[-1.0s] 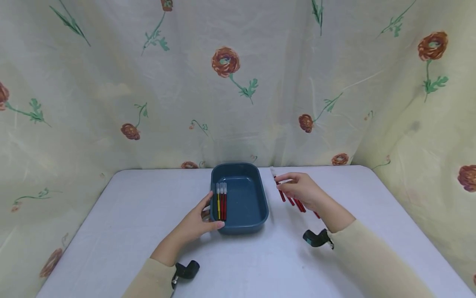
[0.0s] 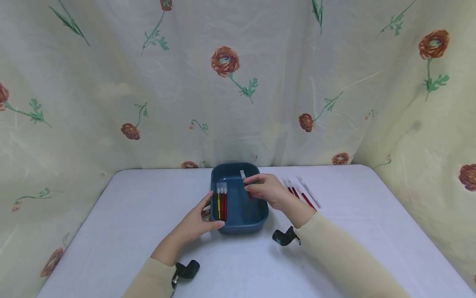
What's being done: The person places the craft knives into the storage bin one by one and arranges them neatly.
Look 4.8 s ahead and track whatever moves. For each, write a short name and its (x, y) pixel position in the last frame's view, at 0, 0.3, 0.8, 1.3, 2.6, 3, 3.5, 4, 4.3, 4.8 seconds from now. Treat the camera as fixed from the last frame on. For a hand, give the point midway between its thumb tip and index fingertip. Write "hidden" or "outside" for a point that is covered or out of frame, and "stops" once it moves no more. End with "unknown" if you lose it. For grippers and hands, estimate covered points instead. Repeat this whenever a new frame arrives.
red craft knife with clear cap: (247, 185) (238, 189) (234, 196) (229, 201) stops
right hand: (250, 182) (242, 185) (237, 189) (236, 192) (237, 192) (240, 189) (251, 184) (273, 180) (289, 179) (302, 182)

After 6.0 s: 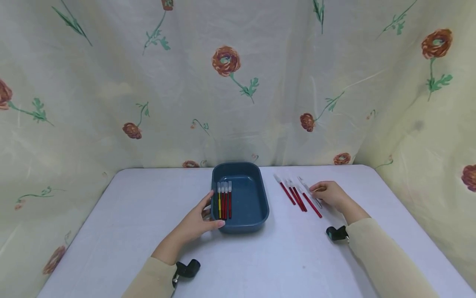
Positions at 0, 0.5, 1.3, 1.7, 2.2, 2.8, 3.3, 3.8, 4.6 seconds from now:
silver craft knife with clear cap: (311, 192) (312, 192) (315, 193) (315, 192) (310, 188) (291, 187) (273, 184) (252, 185) (237, 190)
right hand: (311, 190) (311, 191) (313, 193) (312, 191) (306, 187) (290, 187) (273, 182) (254, 183) (240, 188)

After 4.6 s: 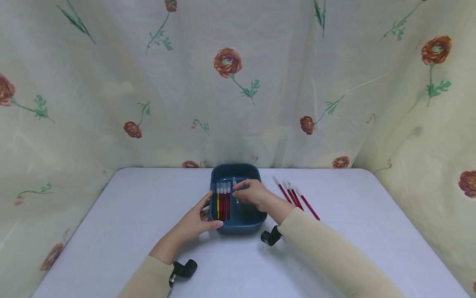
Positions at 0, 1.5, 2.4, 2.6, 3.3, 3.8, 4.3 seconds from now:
silver craft knife with clear cap: (236, 191) (232, 201) stops
right hand: (239, 189) (236, 196) (242, 188) (248, 185) (273, 179) (290, 179) (302, 187)

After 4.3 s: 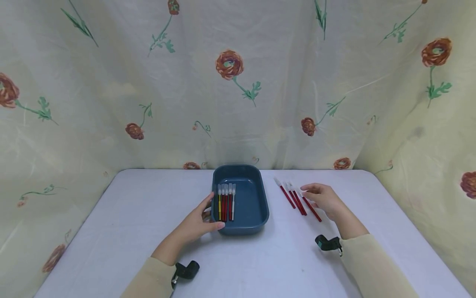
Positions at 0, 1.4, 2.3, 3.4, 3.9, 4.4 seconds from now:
red craft knife with clear cap: (309, 206) (310, 206) (314, 204) (305, 193) (286, 187) (267, 187)
right hand: (303, 188) (307, 202) (312, 201) (302, 188) (286, 183) (268, 183)

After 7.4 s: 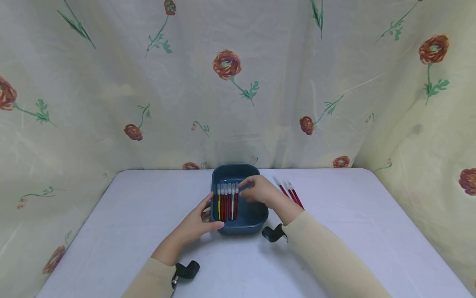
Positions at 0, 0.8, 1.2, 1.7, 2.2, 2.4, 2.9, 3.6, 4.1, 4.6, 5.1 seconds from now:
red craft knife with clear cap: (297, 199) (297, 199) (297, 199) (297, 199) (297, 199) (297, 199) (297, 198) (299, 198) (302, 198) (300, 193) (289, 189)
right hand: (245, 187) (268, 175) (280, 177) (291, 184) (297, 191) (297, 192) (297, 195) (300, 196) (301, 194) (300, 189) (290, 185)

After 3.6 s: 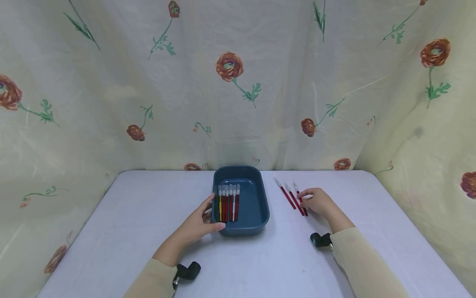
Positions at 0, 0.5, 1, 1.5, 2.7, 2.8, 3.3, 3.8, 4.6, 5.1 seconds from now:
red craft knife with clear cap: (300, 199) (303, 200) (302, 194) (291, 191) (253, 192) (252, 192) (244, 197) (242, 200) (239, 203) (239, 203)
right hand: (301, 197) (302, 196) (301, 191) (291, 187) (256, 189) (255, 189) (247, 192) (246, 194) stops

